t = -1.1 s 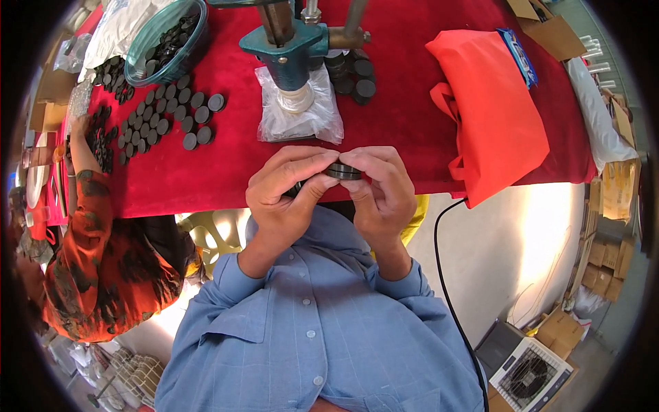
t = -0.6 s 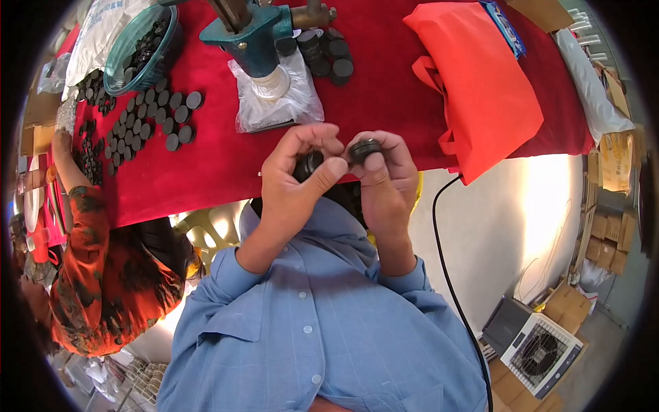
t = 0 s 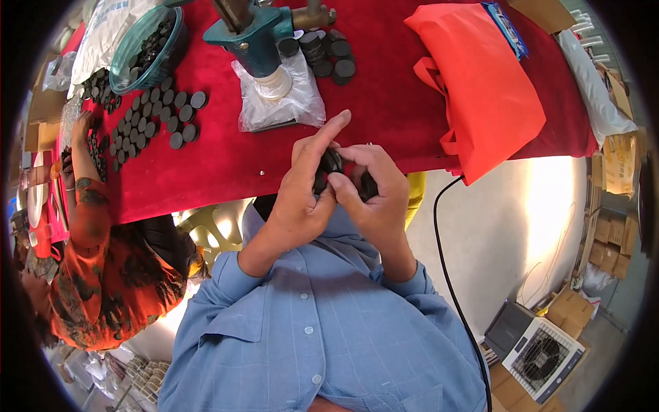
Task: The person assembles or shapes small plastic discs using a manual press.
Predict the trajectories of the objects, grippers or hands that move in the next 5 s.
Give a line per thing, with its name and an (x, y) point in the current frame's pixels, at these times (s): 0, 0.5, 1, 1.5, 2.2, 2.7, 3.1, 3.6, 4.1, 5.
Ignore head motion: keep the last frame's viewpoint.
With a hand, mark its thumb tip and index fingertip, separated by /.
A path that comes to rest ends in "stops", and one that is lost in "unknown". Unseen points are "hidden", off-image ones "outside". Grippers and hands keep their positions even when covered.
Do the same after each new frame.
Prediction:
black plastic disc: (369, 185) (381, 194) (379, 199) (374, 200) (356, 204) (346, 182) (347, 181) (396, 198) hidden hidden
black plastic disc: (331, 162) (339, 178) (341, 183) (331, 194) (312, 190) (335, 152) (332, 160) (390, 185) hidden hidden
black plastic disc: (318, 183) (296, 195) (295, 201) (281, 202) (270, 204) (290, 166) (291, 161) (369, 184) hidden hidden
left hand: (333, 183)/(344, 119) (336, 180)/(334, 159) (340, 189)/(332, 170) (324, 205)/(308, 174) (313, 195)/(297, 172) (267, 164)/(293, 116) (247, 169)/(289, 108) (347, 196)/(362, 148) (321, 178)/(331, 147) (269, 118)/(248, 97)
right hand: (336, 177)/(342, 152) (348, 179)/(354, 158) (346, 180)/(350, 167) (331, 195)/(342, 173) (317, 190)/(324, 171) (343, 158)/(341, 133) (317, 173)/(323, 143) (369, 190)/(379, 175) (414, 191)/(415, 177) (302, 101)/(301, 90)

